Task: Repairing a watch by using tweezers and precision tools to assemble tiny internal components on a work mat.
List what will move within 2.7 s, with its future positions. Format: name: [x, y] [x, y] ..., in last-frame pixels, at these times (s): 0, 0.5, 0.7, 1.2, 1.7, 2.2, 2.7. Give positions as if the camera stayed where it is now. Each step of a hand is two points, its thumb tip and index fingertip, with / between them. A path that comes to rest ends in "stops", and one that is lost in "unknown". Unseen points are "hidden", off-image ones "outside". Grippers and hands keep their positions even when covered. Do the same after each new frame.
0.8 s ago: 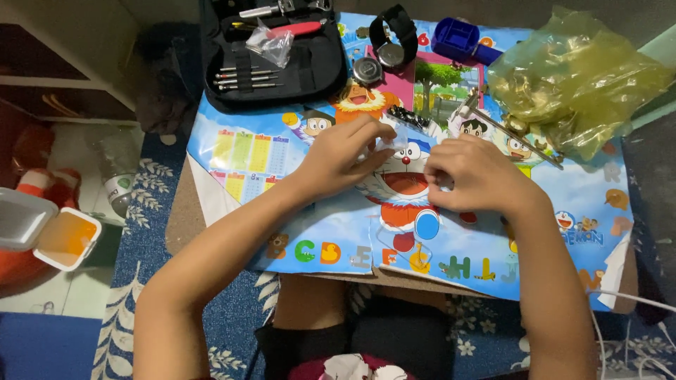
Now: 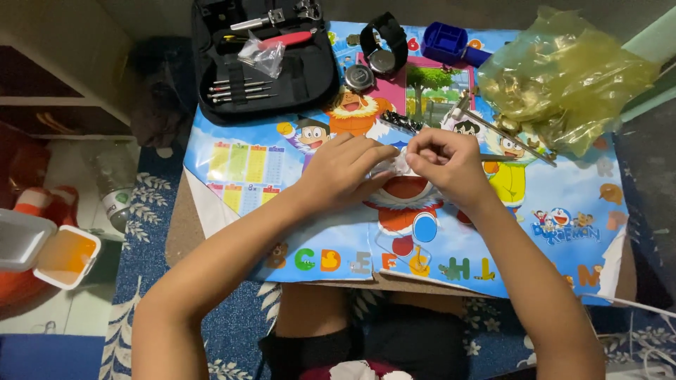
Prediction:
small clear plastic parts bag: [393, 165] [385, 169] [386, 167] [384, 166] [389, 164] [372, 144] [373, 137]
left hand: [391, 170]/[398, 150] [394, 170]/[397, 147] [393, 169]/[396, 147] [390, 161]/[391, 152] [386, 161]/[395, 152] [377, 149]/[382, 133] [379, 149]/[375, 126]
right hand: [408, 160]/[411, 162] [397, 162]/[398, 161] [400, 163]/[400, 161] [395, 166]/[395, 163] [402, 154]/[399, 153] [422, 185]/[415, 169] [418, 185]/[408, 173]

